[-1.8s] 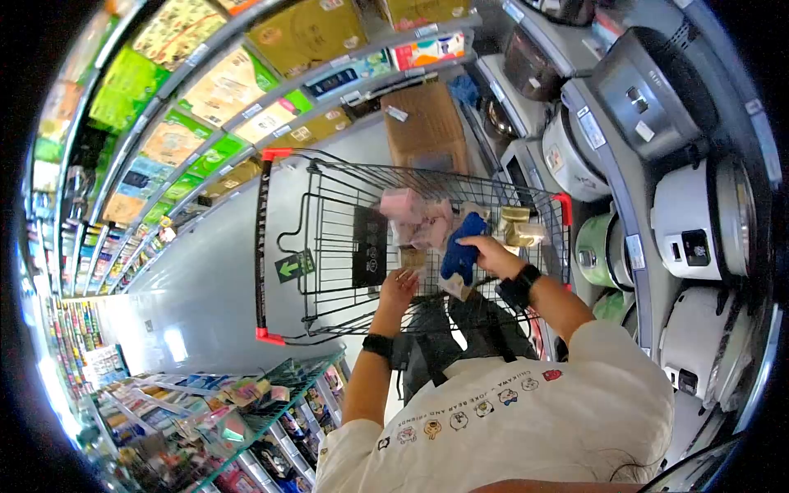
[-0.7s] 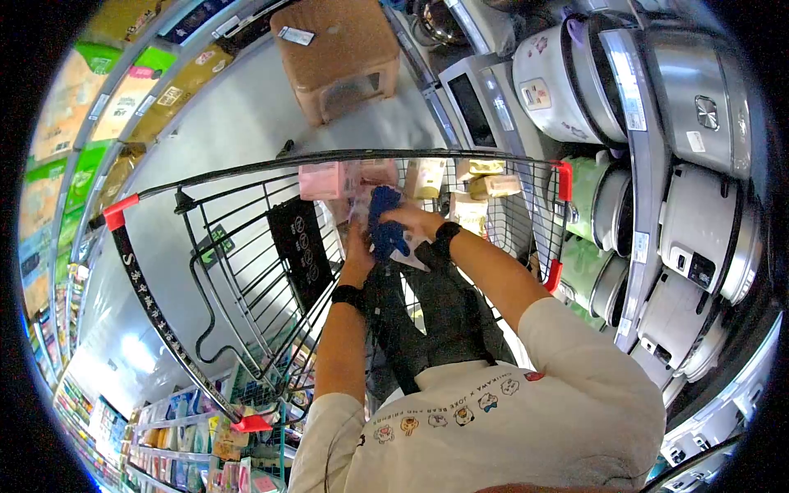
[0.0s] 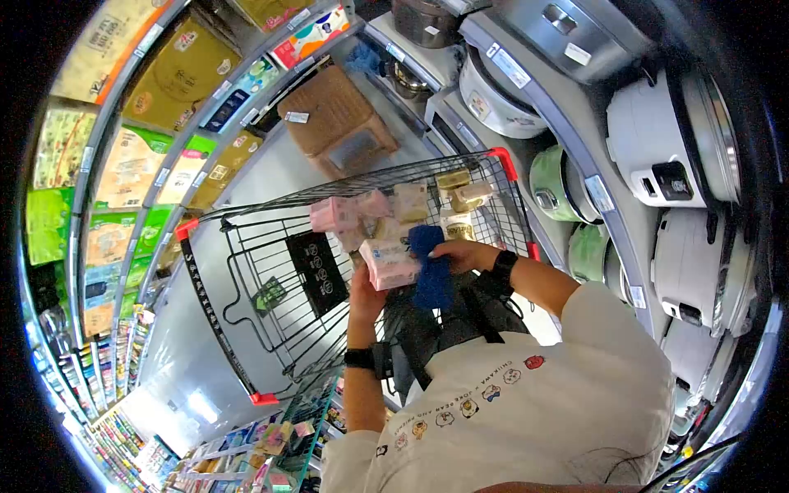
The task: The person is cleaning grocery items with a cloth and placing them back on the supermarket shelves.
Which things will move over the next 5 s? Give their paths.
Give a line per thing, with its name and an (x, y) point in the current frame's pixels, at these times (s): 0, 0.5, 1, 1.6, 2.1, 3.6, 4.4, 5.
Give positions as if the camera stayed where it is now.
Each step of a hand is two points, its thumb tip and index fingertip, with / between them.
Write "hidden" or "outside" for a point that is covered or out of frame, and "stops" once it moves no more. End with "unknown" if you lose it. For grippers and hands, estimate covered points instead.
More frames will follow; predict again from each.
blue cleaning cloth: (430, 266) (458, 349) (512, 444) (582, 439) outside outside outside outside
pink sanitary pad pack: (388, 261) (421, 364) (500, 460) (566, 463) outside outside outside outside
left hand: (354, 267)/(374, 252) (432, 378)/(387, 335) (503, 454)/(484, 442) (561, 467)/(554, 447) outside outside outside outside
right hand: (430, 255)/(422, 257) (453, 334)/(441, 338) (503, 437)/(493, 434) (573, 444)/(581, 435) outside outside outside outside

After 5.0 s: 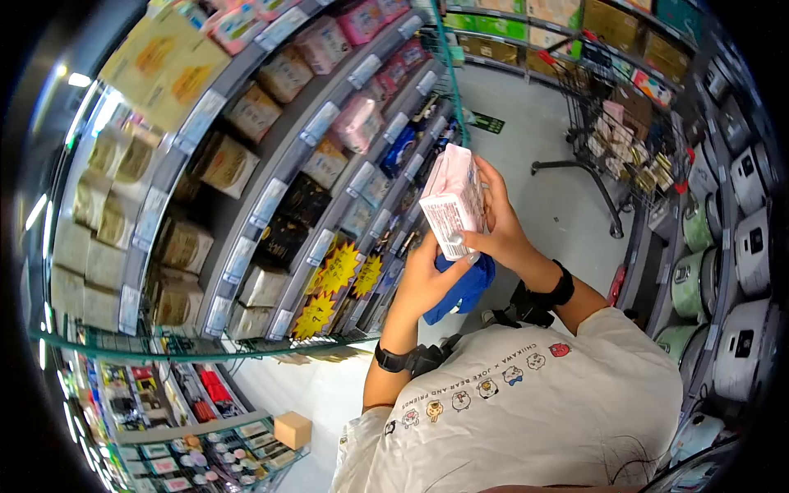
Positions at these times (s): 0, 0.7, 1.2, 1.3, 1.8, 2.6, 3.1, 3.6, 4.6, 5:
blue cleaning cloth: (464, 286) (363, 318) (375, 286) (383, 263) (430, 118) (380, 89) (377, 76) (460, 85) (652, 63) (629, 29)
pink sanitary pad pack: (454, 202) (359, 246) (386, 221) (395, 201) (416, 75) (338, 40) stops
left hand: (469, 260)/(456, 225) (354, 289)/(358, 265) (369, 258)/(356, 230) (378, 237)/(363, 210) (421, 113)/(398, 92) (365, 70)/(329, 58) (366, 82)/(357, 54) (410, 68)/(418, 67) (631, 37)/(633, 5) outside
right hand: (459, 236)/(475, 160) (376, 261)/(377, 224) (400, 238)/(409, 198) (410, 219)/(418, 180) (431, 85)/(433, 52) (353, 43)/(352, 17) (384, 49)/(373, 25) (513, 131)/(515, 100) (643, 159)/(650, 143) (638, 117)/(639, 107)

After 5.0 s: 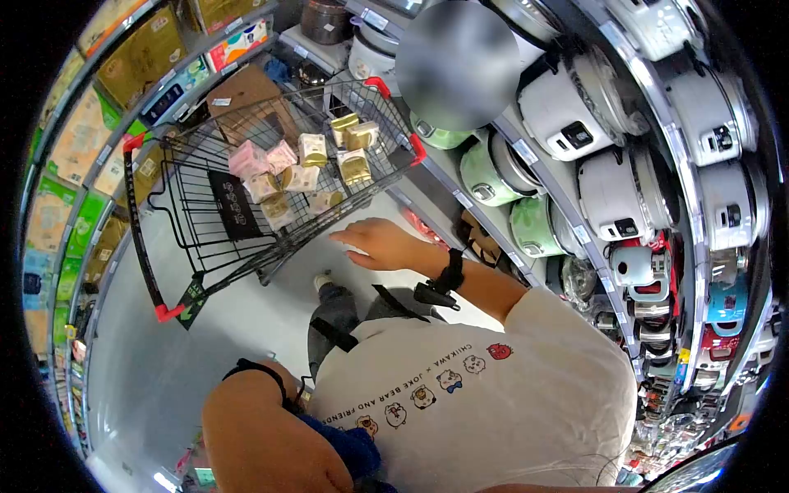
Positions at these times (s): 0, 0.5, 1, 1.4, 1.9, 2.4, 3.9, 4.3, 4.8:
blue cleaning cloth: (345, 451) (284, 141) (336, 201) (357, 190) (335, 164) (388, 289) (577, 435) (543, 482) (548, 482)
gold and white sanitary pad pack: (354, 168) (354, 168) (354, 168) (351, 166) (329, 160) (337, 212) (589, 435) (549, 492) (552, 492)
right hand: (355, 257)/(336, 237) (350, 165)/(350, 161) (356, 137)/(372, 146) (353, 152)/(361, 166) (334, 157)/(324, 159) (361, 191)/(340, 190) (592, 417)/(604, 431) (577, 482)/outside (577, 486)/outside

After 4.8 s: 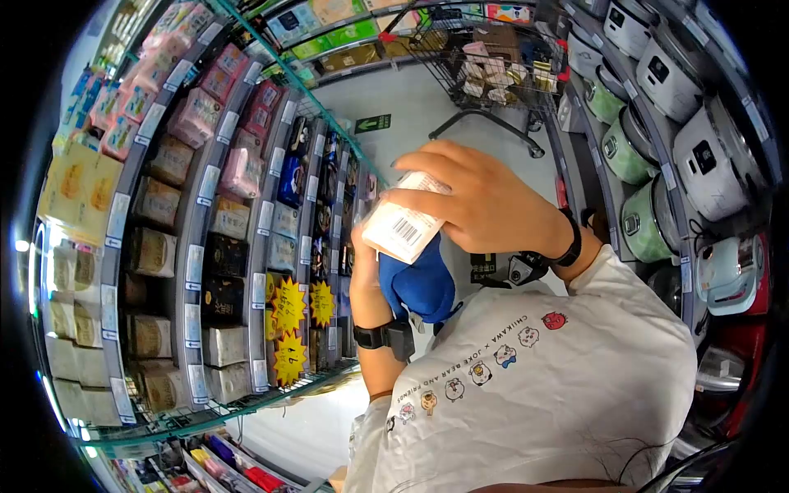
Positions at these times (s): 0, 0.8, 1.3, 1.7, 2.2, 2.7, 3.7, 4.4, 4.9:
blue cleaning cloth: (418, 283) (408, 297) (414, 289) (426, 289) (410, 299) (361, 381) (291, 331) (250, 332) (226, 369)
gold and white sanitary pad pack: (406, 218) (363, 209) (395, 188) (391, 200) (372, 216) (310, 317) (263, 280) (219, 285) (173, 323)
left hand: (355, 220)/(391, 195) (343, 260)/(368, 211) (386, 238)/(385, 212) (394, 237)/(385, 208) (375, 256)/(363, 217) (322, 357)/(319, 312) (256, 317)/(236, 302) (226, 323)/(199, 320) (206, 354)/(172, 358)
right hand: (442, 210)/(399, 198) (404, 203)/(377, 152) (407, 190)/(386, 153) (394, 206)/(386, 153) (376, 231)/(367, 162) (336, 347)/(311, 258) (280, 294)/(252, 251) (235, 294)/(206, 259) (187, 333)/(158, 304)

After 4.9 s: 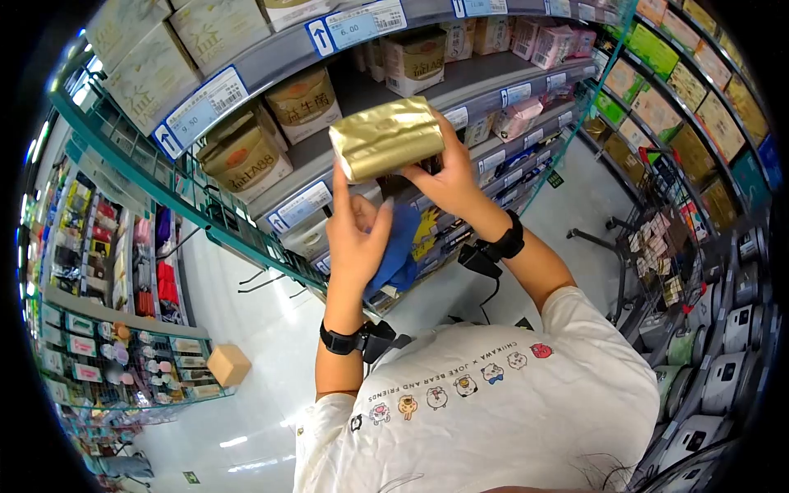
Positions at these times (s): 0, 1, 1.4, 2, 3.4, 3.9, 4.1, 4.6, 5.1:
blue cleaning cloth: (397, 253) (443, 272) (451, 278) (435, 301) (410, 294) (452, 309) (476, 318) (628, 248) (620, 251)
gold and white sanitary pad pack: (386, 138) (485, 194) (495, 194) (456, 204) (445, 235) (502, 277) (524, 295) (573, 223) (536, 193)
left hand: (385, 210)/(336, 161) (454, 237)/(442, 168) (463, 248)/(456, 174) (455, 263)/(431, 209) (431, 253)/(415, 259) (491, 308)/(481, 285) (514, 318)/(506, 298) (607, 291)/(636, 315) (629, 329)/(649, 368)
right hand: (399, 170)/(418, 108) (462, 216)/(471, 195) (476, 217)/(481, 195) (459, 223)/(472, 194) (460, 237)/(455, 215) (510, 280)/(498, 271) (531, 301)/(518, 295) (590, 229)/(570, 218) (556, 194)/(535, 186)

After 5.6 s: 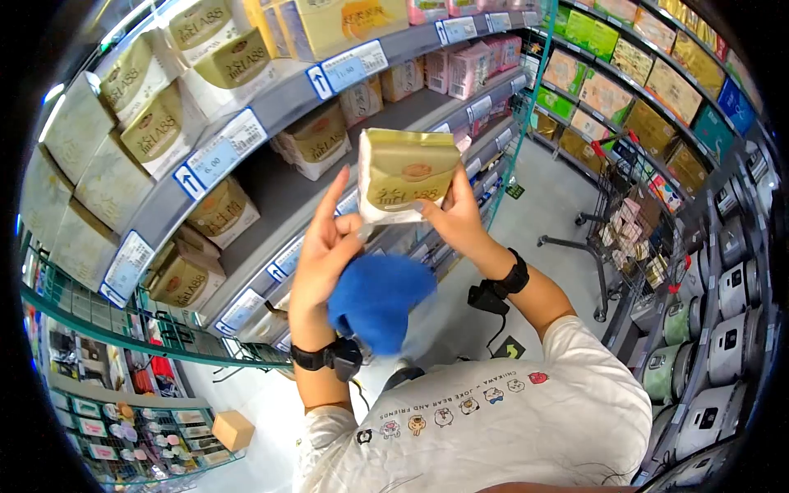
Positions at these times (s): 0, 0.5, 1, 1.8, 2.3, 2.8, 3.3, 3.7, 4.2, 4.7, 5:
blue cleaning cloth: (377, 299) (353, 260) (362, 252) (532, 305) (652, 329) (668, 281) (684, 260) (706, 252) (716, 260) (716, 238) (714, 227)
gold and white sanitary pad pack: (407, 176) (329, 145) (333, 155) (339, 153) hidden hidden hidden hidden hidden hidden hidden
left hand: (371, 239)/(343, 175) (344, 202)/(302, 164) (345, 204)/(297, 175) (527, 270)/(532, 265) (641, 325)/(642, 317) (663, 282)/(665, 279) (675, 258)/(679, 249) (698, 254)/(701, 258) (713, 259)/(714, 257) (712, 233)/(712, 234) (707, 222)/(708, 230)
right hand: (411, 202)/(427, 151) (345, 154)/(354, 128) (355, 163)/(357, 132) (519, 320)/(553, 284) (644, 342)/(663, 326) (673, 296)/(684, 291) (689, 261)/(687, 263) (715, 251)/(716, 248) (726, 261)/(726, 260) (725, 248)/(726, 249) (711, 229)/(716, 224)

